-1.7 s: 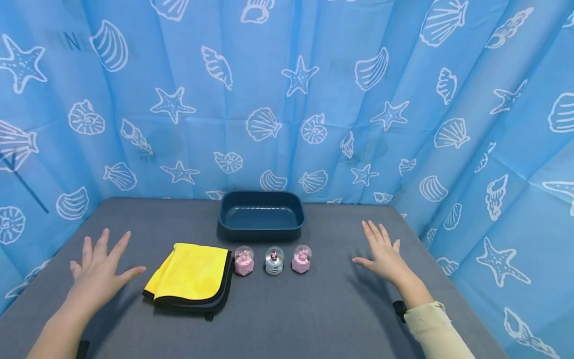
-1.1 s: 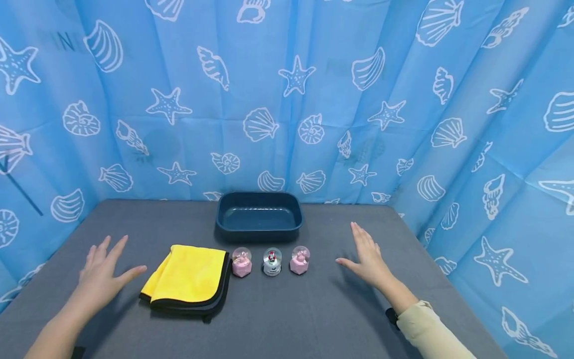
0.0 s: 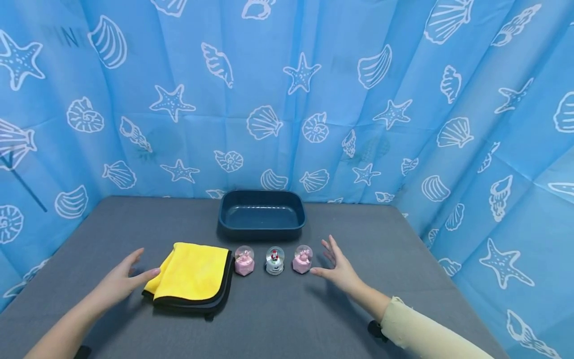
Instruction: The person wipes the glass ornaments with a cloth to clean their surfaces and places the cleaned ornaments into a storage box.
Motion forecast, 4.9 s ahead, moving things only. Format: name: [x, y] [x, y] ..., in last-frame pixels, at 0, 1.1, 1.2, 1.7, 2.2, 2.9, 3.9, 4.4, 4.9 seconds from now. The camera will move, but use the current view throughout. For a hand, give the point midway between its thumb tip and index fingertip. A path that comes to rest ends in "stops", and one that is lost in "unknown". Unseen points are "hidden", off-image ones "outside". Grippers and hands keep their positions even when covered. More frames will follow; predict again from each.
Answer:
yellow cloth with black trim: [191, 277] [191, 277] [191, 277] [194, 275] [187, 263] [189, 237] [221, 211] [247, 202] [282, 214]
pink-based glass snow globe: [302, 259] [302, 259] [302, 259] [302, 259] [302, 259] [313, 243] [301, 220] [285, 218] hidden
right hand: [326, 251] [314, 252] [313, 252] [313, 254] [307, 258] [315, 242] [306, 219] [293, 215] [289, 217]

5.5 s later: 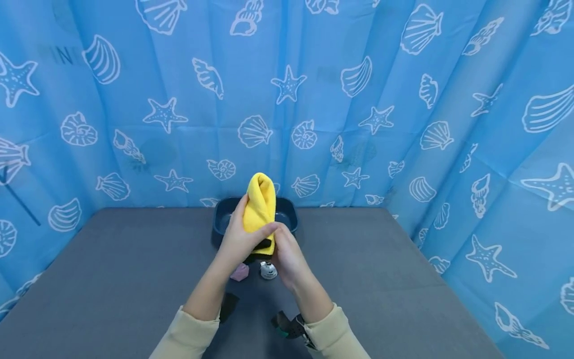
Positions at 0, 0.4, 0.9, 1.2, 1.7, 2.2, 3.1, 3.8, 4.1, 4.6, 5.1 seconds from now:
yellow cloth with black trim: [260, 214] [250, 218] [242, 218] [237, 219] [245, 226] [243, 229] [244, 231] [244, 231] [241, 231] [249, 231] [248, 233]
pink-based glass snow globe: hidden hidden [263, 237] [258, 237] [261, 226] [258, 233] [264, 231] [269, 234] [273, 225] stops
left hand: [268, 207] [255, 210] [238, 211] [232, 211] [242, 211] [246, 219] [242, 216] [244, 222] [241, 220] [257, 227] [253, 229]
right hand: [273, 224] [267, 228] [263, 231] [267, 231] [268, 222] [256, 232] [275, 223] [276, 224] [286, 218] [276, 220] [280, 219]

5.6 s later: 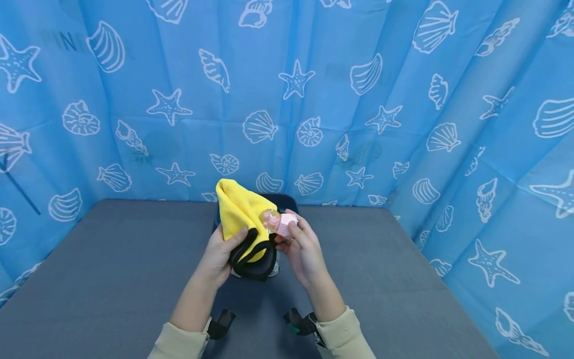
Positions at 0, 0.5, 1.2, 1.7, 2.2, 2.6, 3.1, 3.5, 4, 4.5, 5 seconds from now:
yellow cloth with black trim: [246, 227] [249, 226] [243, 226] [251, 229] [251, 234] [250, 235] [259, 235] [255, 235] [254, 230] [258, 234] [248, 231]
pink-based glass snow globe: [279, 223] [278, 227] [282, 224] [277, 229] [273, 237] [276, 234] [282, 226] [286, 228] [284, 235] [276, 236] [270, 237]
left hand: [251, 223] [256, 221] [248, 220] [257, 222] [254, 222] [253, 226] [265, 230] [260, 231] [263, 227] [266, 230] [253, 227]
right hand: [292, 218] [284, 222] [291, 223] [281, 224] [274, 230] [284, 227] [286, 224] [294, 221] [293, 223] [270, 234] [268, 229]

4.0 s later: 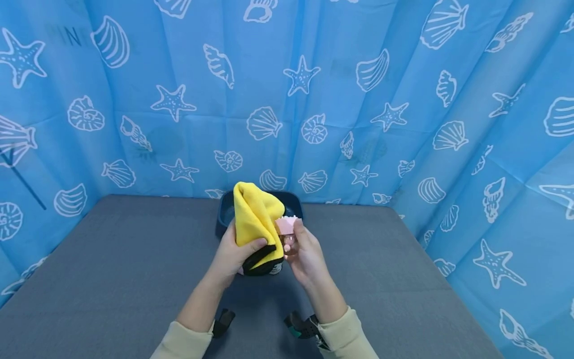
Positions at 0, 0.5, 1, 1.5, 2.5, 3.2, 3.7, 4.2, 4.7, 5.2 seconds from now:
yellow cloth with black trim: [257, 227] [262, 232] [251, 229] [243, 225] [246, 226] [240, 221] [250, 223] [245, 224] [240, 223] [248, 224]
pink-based glass snow globe: [287, 233] [280, 235] [273, 235] [273, 236] [269, 234] [276, 231] stops
left hand: [266, 225] [269, 227] [256, 224] [246, 217] [251, 222] [242, 213] [259, 220] [251, 218] [243, 216] [257, 220]
right hand: [296, 222] [274, 232] [271, 227] [281, 226] [271, 232] [278, 231] [271, 234] [268, 236] [273, 237] [273, 236]

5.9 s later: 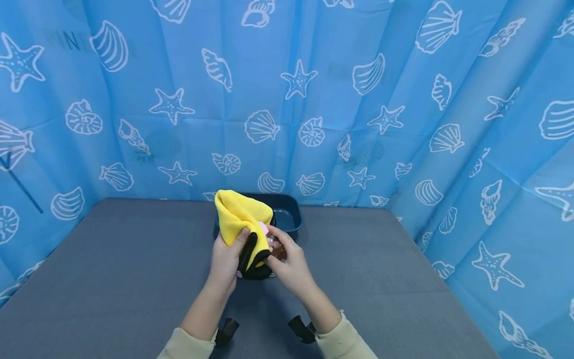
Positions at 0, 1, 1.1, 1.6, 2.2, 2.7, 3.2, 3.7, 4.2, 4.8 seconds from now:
yellow cloth with black trim: [245, 229] [248, 227] [247, 227] [243, 229] [239, 228] [245, 228] [244, 228] [252, 229] [258, 236] [261, 240]
pink-based glass snow globe: [271, 239] [277, 242] [277, 242] [274, 241] [275, 236] [275, 239] [275, 236] [281, 237] [284, 242] [287, 243]
left hand: [249, 224] [258, 225] [258, 225] [251, 224] [244, 220] [255, 224] [252, 224] [260, 226] [264, 230] [268, 233]
right hand: [269, 240] [274, 241] [273, 241] [271, 241] [278, 238] [274, 239] [280, 233] [289, 231] [291, 234] [293, 237]

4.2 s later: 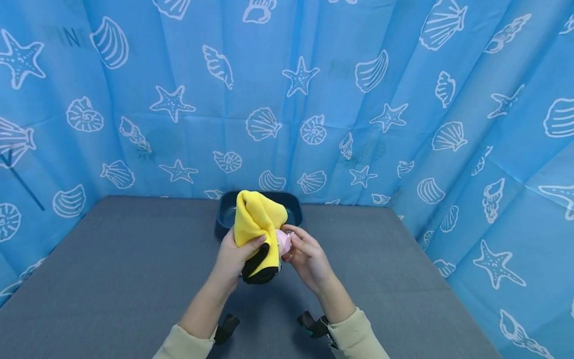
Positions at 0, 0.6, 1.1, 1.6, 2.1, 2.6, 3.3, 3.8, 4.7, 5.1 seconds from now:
pink-based glass snow globe: [285, 241] [288, 242] [286, 242] [286, 238] [286, 242] [289, 233] [291, 232] [291, 230] [289, 226] [289, 225]
right hand: [292, 233] [294, 236] [291, 236] [296, 233] [294, 229] [299, 224] [302, 221] [297, 220] stops

